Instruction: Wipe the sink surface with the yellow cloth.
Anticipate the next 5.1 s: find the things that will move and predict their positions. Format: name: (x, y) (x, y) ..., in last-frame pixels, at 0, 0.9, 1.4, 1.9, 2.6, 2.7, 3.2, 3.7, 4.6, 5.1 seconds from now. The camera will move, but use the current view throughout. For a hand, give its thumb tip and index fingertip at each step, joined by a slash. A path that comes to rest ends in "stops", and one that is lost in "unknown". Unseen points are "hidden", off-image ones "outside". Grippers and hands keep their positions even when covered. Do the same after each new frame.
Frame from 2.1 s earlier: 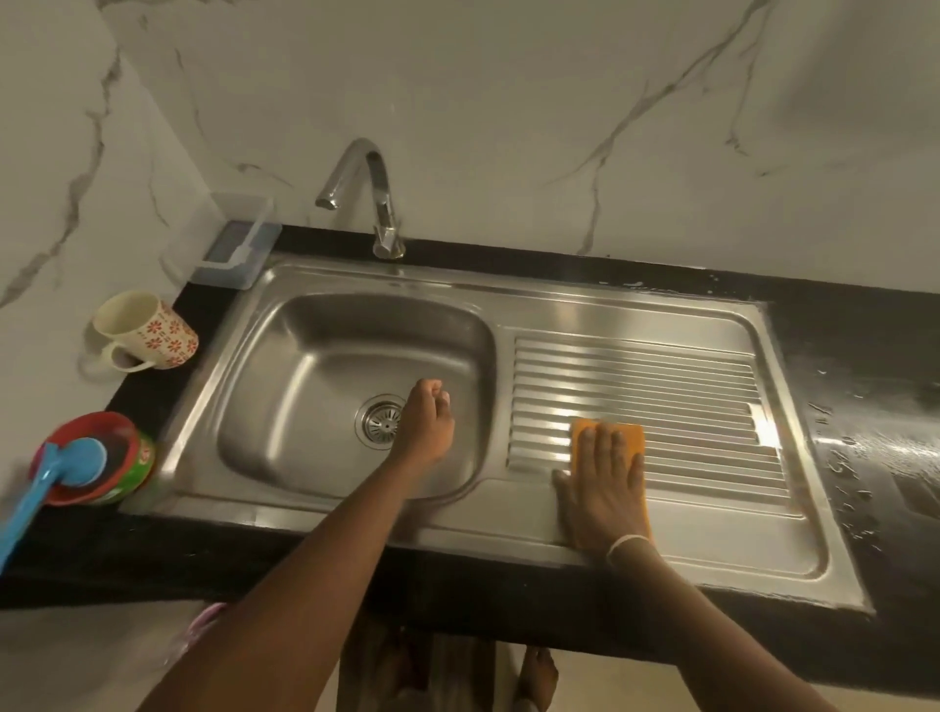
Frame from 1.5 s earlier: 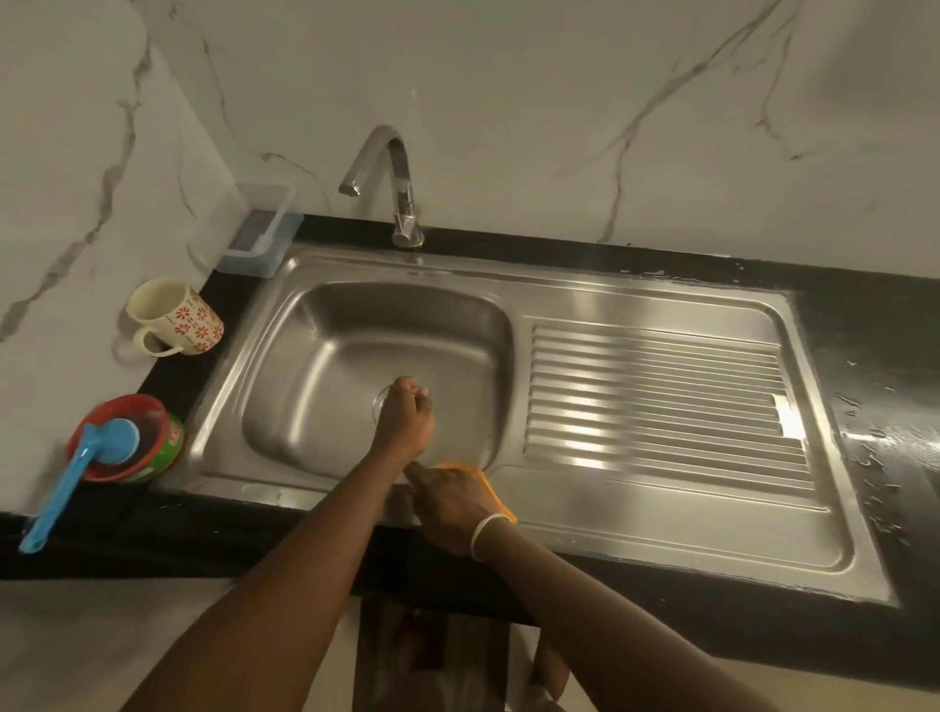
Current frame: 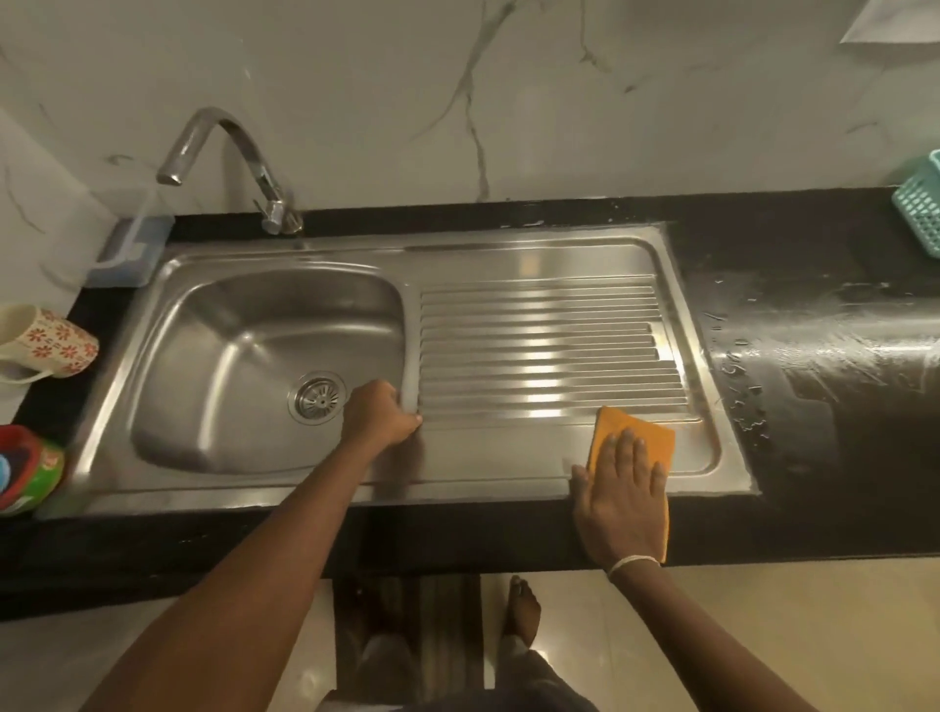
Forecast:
yellow-orange cloth: (632, 470) (166, 513) (137, 488) (307, 456) (206, 481) (172, 471) (186, 493) (91, 516) outside (46, 405)
red bowl and green tub with blue brush: (21, 468) (21, 468) (21, 468) (21, 468) (21, 468) (21, 468) (37, 473) (47, 463) outside outside
left hand: (423, 417)/(401, 410) (136, 420)/(152, 412) (154, 376)/(166, 369) (221, 374)/(231, 375) (76, 394)/(70, 382) (101, 393)/(104, 382) (39, 485)/(24, 390) (9, 511)/(34, 422) outside outside
right hand: (582, 467)/(614, 438) (83, 545)/(138, 487) (97, 544)/(96, 500) (298, 468)/(307, 453) (181, 525)/(177, 486) (138, 507)/(149, 478) (172, 529)/(163, 498) (106, 567)/(82, 530) outside (89, 477)/(59, 456)

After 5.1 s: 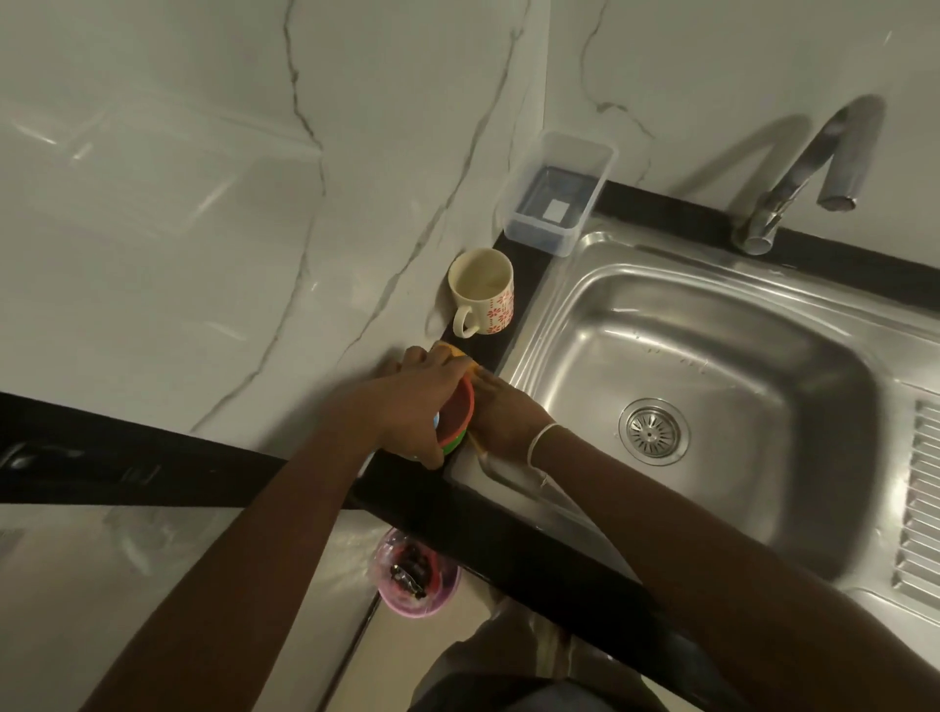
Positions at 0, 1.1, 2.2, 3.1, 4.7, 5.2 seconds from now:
yellow-orange cloth: (458, 357) (577, 382) (489, 338) (555, 321) (552, 255) (590, 240)
red bowl and green tub with blue brush: (446, 411) (453, 383) stops
cream mug with red flowers: (482, 292) (490, 292) (511, 246) (494, 281) stops
clear plastic container: (557, 194) (557, 194) (557, 194) (557, 194) (561, 144) (552, 143)
left hand: (439, 462)/(470, 356) (499, 320)/(482, 265) (502, 256)/(525, 195) (485, 277)/(499, 222) (558, 168)/(558, 172) (548, 168)/(542, 168)
right hand: (477, 447)/(455, 412) (607, 342)/(590, 352) (491, 332)/(497, 291) (483, 328)/(478, 287) (507, 269)/(500, 228) unknown

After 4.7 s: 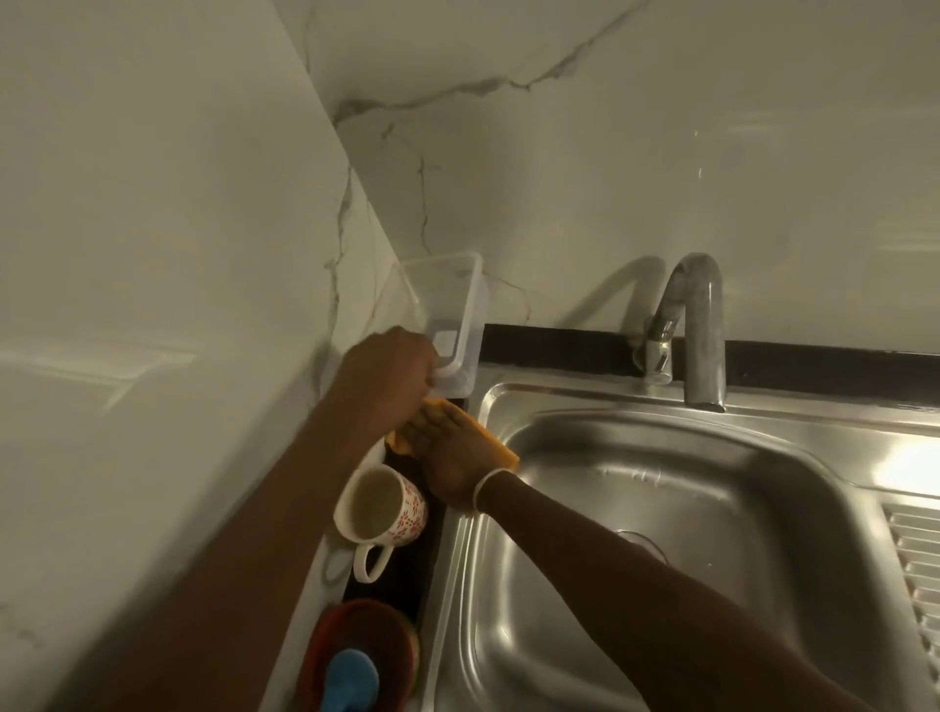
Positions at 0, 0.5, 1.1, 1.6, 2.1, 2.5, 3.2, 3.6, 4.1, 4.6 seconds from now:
yellow-orange cloth: (458, 427) (495, 399) (536, 367) (598, 371) (627, 410) (840, 481) outside outside outside (871, 399)
clear plastic container: (432, 321) (424, 320) (434, 341) (441, 358) stops
left hand: (421, 374)/(425, 373) (412, 374)/(406, 374) (434, 401)/(433, 385) (435, 411)/(439, 399) (485, 423)/(484, 400) (675, 529)/(652, 495) outside/(916, 514) outside/(924, 515) (874, 535)/(839, 530) (759, 557)/(717, 550)

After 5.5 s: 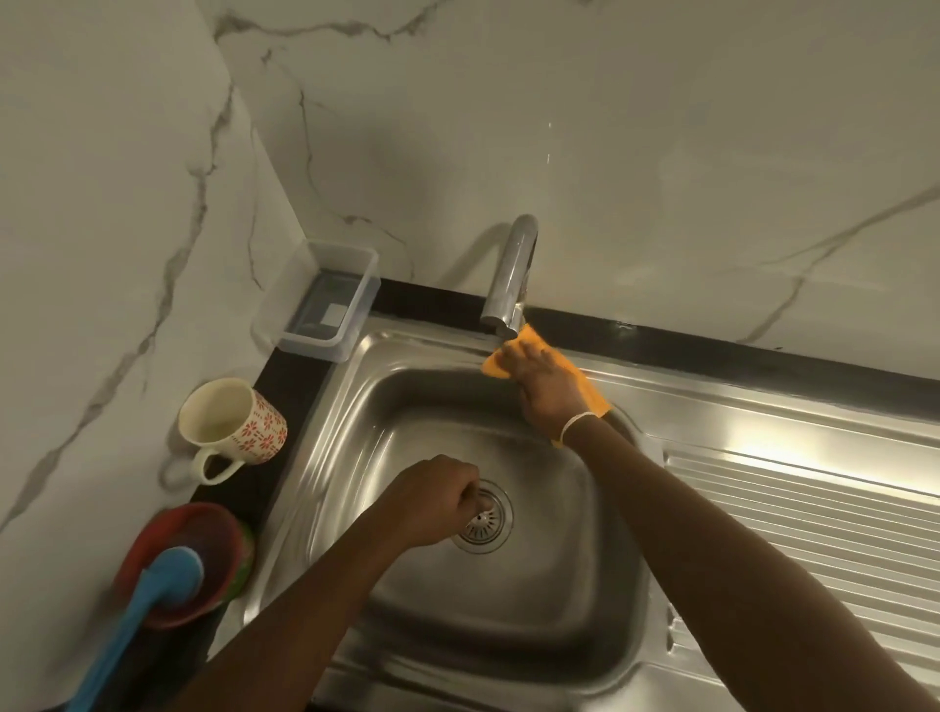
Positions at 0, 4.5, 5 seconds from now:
left hand: (493, 496)/(467, 498) (377, 382)/(378, 370) (374, 401)/(380, 390)
right hand: (519, 384)/(504, 350) (374, 425)/(343, 423) unknown

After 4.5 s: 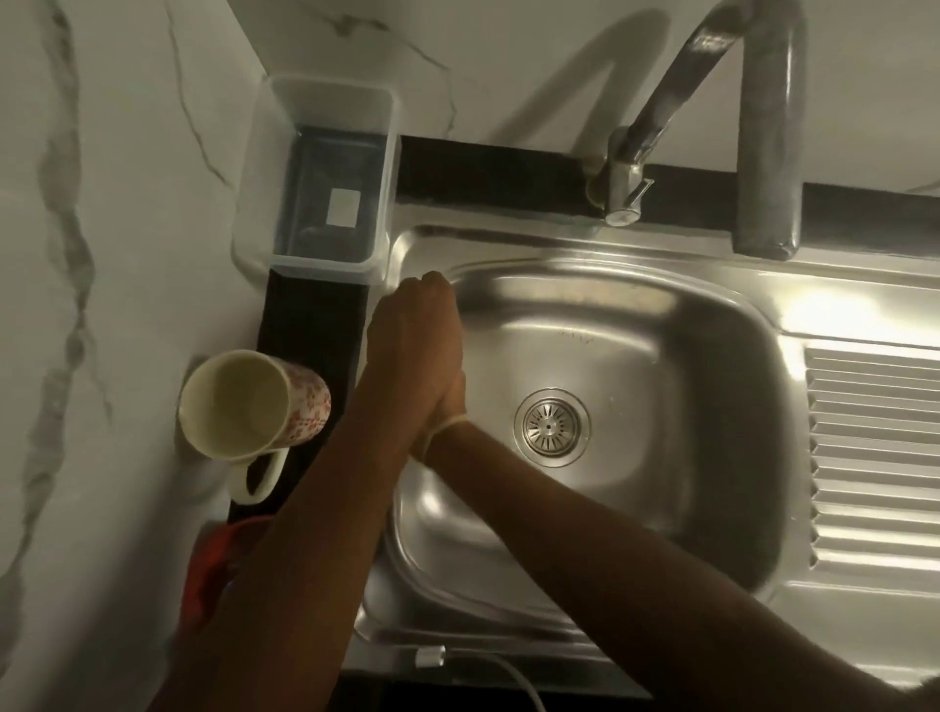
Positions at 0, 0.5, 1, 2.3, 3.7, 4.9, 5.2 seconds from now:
yellow-orange cloth: hidden hidden (643, 350) (515, 336) (606, 365) (473, 515) (470, 539)
left hand: (440, 314)/(435, 294) (444, 344)/(445, 323) (472, 406)/(474, 377) (457, 482)/(470, 465) (476, 460)/(482, 419) (451, 452)/(463, 401) (457, 451)/(470, 396)

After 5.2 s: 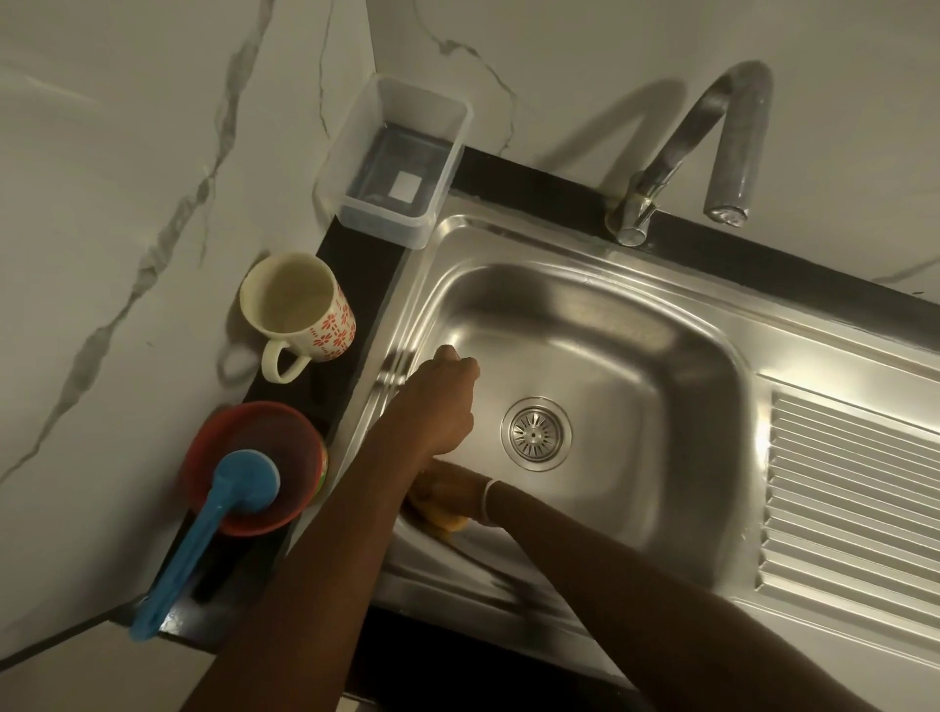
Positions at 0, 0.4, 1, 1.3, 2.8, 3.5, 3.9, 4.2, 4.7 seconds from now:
yellow-orange cloth: (441, 511) (511, 556) (642, 447) (613, 404) (648, 546) (636, 433) (481, 343) (396, 155) (406, 167)
left hand: (453, 399)/(475, 358) (467, 411)/(486, 385) (494, 422)/(500, 400) (492, 395)/(498, 379) (556, 522)/(525, 478) (627, 400)/(613, 378) (473, 304)/(447, 267) (369, 117)/(387, 64) (404, 154)/(393, 136)
right hand: (409, 495)/(408, 489) (476, 543)/(490, 549) (634, 431)/(642, 436) (605, 417)/(614, 403) (651, 540)/(601, 516) (698, 431)/(640, 379) (511, 329)/(499, 312) (434, 152)/(430, 123) (408, 140)/(411, 149)

